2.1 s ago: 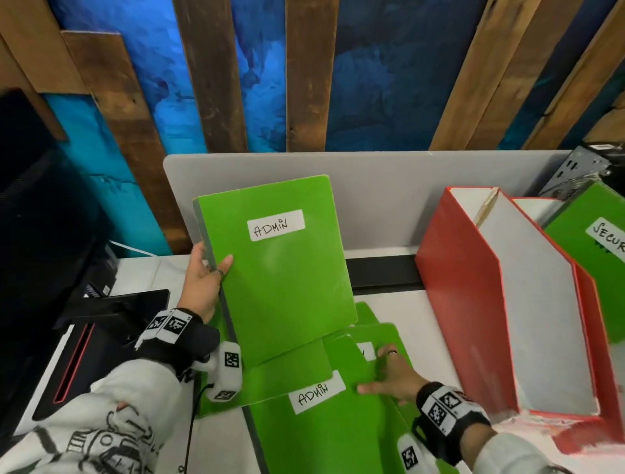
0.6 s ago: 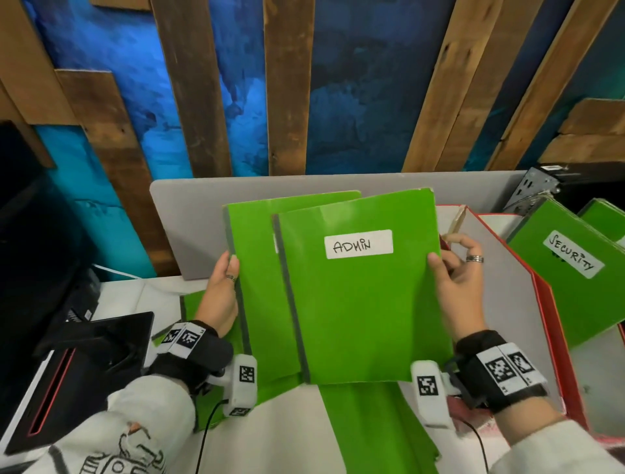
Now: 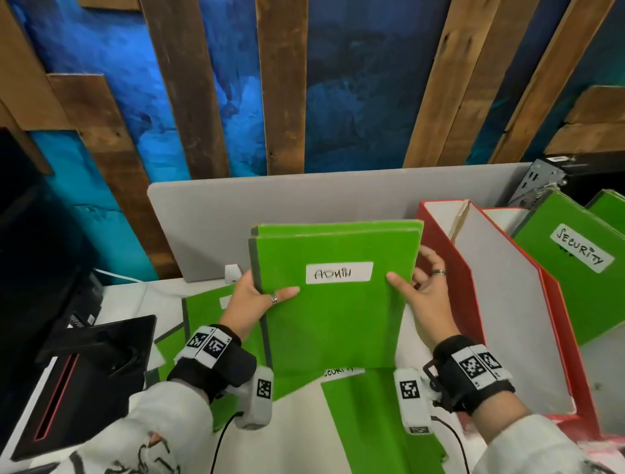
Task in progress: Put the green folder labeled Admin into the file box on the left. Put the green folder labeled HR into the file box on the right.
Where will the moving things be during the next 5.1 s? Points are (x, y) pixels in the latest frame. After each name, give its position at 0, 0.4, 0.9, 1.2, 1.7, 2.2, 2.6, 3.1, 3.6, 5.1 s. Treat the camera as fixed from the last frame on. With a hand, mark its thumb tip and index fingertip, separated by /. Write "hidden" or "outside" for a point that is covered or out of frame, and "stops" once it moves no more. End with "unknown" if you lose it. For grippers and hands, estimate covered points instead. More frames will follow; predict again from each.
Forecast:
green folder labeled Admin: (334, 305) (345, 312) (398, 307) (479, 291) outside (555, 298) (509, 266) (510, 263) (497, 254) (497, 254)
green folder labeled HR: (220, 323) (220, 323) (220, 323) (220, 323) (220, 323) (220, 323) (220, 323) (220, 323) (220, 323) (320, 319)
left hand: (296, 292)/(287, 263) (304, 291)/(298, 269) (347, 257)/(347, 226) (385, 243)/(387, 228) (468, 279)/(470, 256) (482, 310)/(480, 276) (488, 315)/(494, 277) (446, 303)/(441, 271) (306, 293)/(314, 279) (183, 400)/(174, 382)
right hand: (385, 275)/(411, 249) (394, 309)/(380, 287) (457, 287)/(443, 282) (557, 281)/(547, 283) outside (566, 286)/(570, 302) (518, 277)/(515, 278) (515, 269)/(536, 245) (552, 206)/(564, 179) (377, 313)/(378, 297)

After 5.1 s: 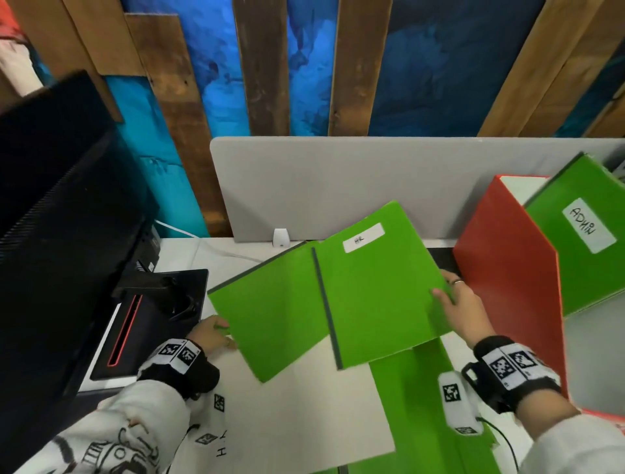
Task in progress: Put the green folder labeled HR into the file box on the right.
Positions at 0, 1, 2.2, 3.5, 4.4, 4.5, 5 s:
green folder labeled HR: (381, 288) (411, 286) (382, 267) (405, 253) (385, 294) (388, 293) (410, 300)
white folder: (298, 410) (300, 407) (230, 370) (265, 299) (294, 349) (296, 348) (297, 343)
left hand: (234, 350)/(225, 332) (222, 349)/(218, 341) (194, 262)/(186, 263) (254, 186)/(262, 189) (344, 232)/(357, 214) (345, 232)/(359, 214) (370, 236)/(385, 215)
right hand: (434, 291)/(435, 274) (468, 293)/(464, 266) (453, 267)/(456, 246) (507, 263)/(517, 241) (426, 256)/(444, 213) (429, 257)/(449, 217) (430, 261)/(484, 212)

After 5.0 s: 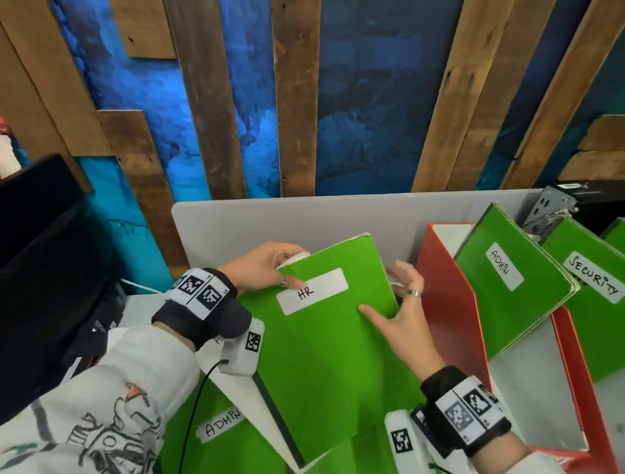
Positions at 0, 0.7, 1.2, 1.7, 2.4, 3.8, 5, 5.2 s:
green folder labeled HR: (327, 347) (359, 307) (347, 332) (357, 344) (464, 310) outside outside outside
white folder: (239, 396) (267, 270) hidden hidden hidden hidden hidden hidden
left hand: (302, 288)/(315, 269) (274, 260)/(253, 220) (304, 306)/(300, 278) (325, 316)/(320, 292) (427, 236)/(417, 214) (486, 324)/(472, 276) (478, 326)/(467, 280) (479, 327)/(470, 280)
right hand: (359, 307)/(392, 264) (404, 308)/(410, 279) (391, 326)/(396, 301) (401, 346)/(402, 319) (536, 321)/(531, 285) outside outside outside

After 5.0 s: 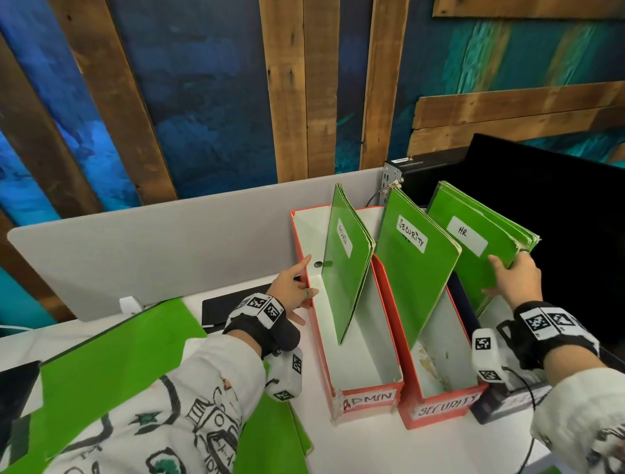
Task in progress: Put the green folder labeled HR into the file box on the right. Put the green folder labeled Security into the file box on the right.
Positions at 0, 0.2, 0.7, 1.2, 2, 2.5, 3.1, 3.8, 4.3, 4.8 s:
green folder labeled HR: (471, 249) (332, 207) stops
green folder labeled Security: (273, 440) (273, 440) (273, 440) (273, 440) (274, 448) (240, 418) (168, 329) (54, 315) (83, 317) (160, 323)
plain green folder: (117, 366) (117, 366) (117, 366) (117, 366) (117, 366) (117, 366) (162, 360) (211, 353) (250, 371) (286, 348)
left hand: (315, 294)/(308, 256) (314, 295)/(309, 255) (222, 290)/(223, 278) (98, 388)/(105, 379) (180, 424)/(191, 396) (147, 357)/(154, 355) (72, 342)/(75, 318) outside outside (58, 328)/(58, 318)
right hand: (489, 259)/(502, 258) (501, 242)/(530, 213) (344, 209)/(341, 192) (221, 349)/(215, 350) (259, 398)/(303, 379) (252, 380)/(274, 346) (227, 336)/(234, 321) (164, 366)/(193, 361) (234, 345)/(245, 313) (242, 314)/(242, 287)

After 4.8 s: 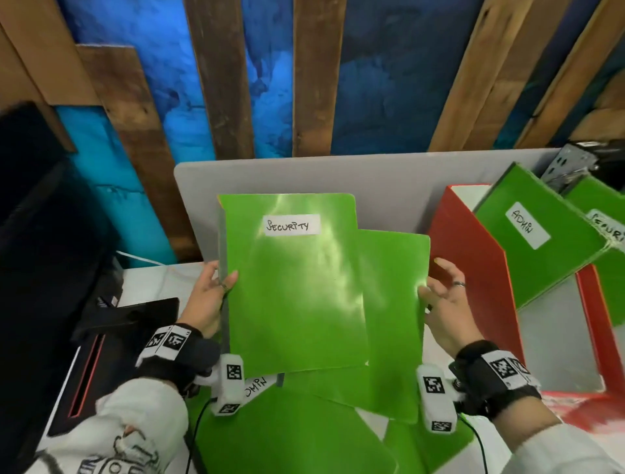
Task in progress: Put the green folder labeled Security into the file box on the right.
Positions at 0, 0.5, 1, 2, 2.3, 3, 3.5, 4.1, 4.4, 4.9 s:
green folder labeled Security: (295, 281) (338, 238) (293, 224) (262, 215) (267, 214) (341, 250) (374, 303) (495, 268) outside outside
plain green folder: (386, 323) (426, 196) (378, 194) (329, 198) (333, 199) hidden hidden hidden hidden hidden
white folder marked HR 9: (349, 323) (349, 323) (349, 323) (318, 352) (303, 365) (345, 374) stops
left hand: (234, 274)/(236, 265) (265, 233)/(254, 221) (243, 231)/(245, 216) (228, 223)/(223, 216) (233, 224)/(229, 216) (304, 248)/(297, 232) (335, 294)/(328, 275) (405, 234)/(387, 202) (454, 215)/(431, 185) (530, 278)/(517, 250)
right hand: (420, 291)/(433, 264) (411, 219)/(406, 207) (383, 237)/(377, 230) (350, 352)/(348, 322) (337, 363)/(333, 333) (389, 249)/(404, 227) (413, 309)/(403, 280) (539, 260)/(526, 228) outside outside

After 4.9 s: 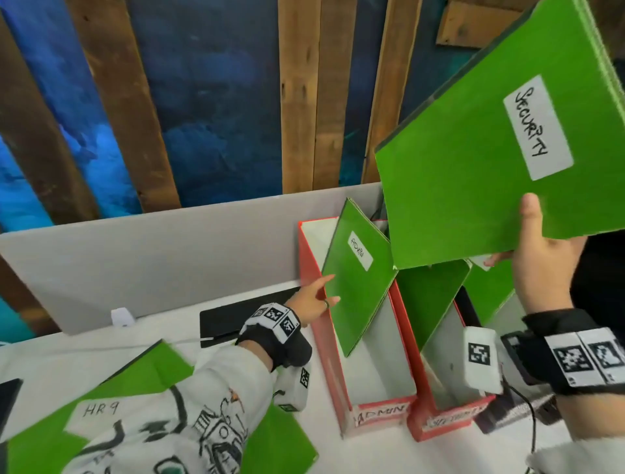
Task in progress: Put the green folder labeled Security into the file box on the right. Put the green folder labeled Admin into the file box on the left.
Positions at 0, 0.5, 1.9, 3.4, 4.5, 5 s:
green folder labeled Security: (508, 156) (509, 181) (363, 219) (363, 219) (363, 219) hidden
green folder labeled Admin: outside outside outside (137, 443) (159, 411) (196, 401)
white folder marked HR 9: (112, 415) (112, 415) (112, 415) outside outside outside
left hand: (341, 299)/(337, 274) (336, 306)/(340, 279) (180, 342)/(185, 332) (72, 448)/(59, 425) (161, 412)/(158, 386) (60, 439)/(51, 427)
right hand: (535, 187)/(533, 195) (602, 212)/(579, 221) (304, 275)/(299, 257) (248, 400)/(256, 387) (271, 402)/(275, 385) (290, 389)/(296, 367)

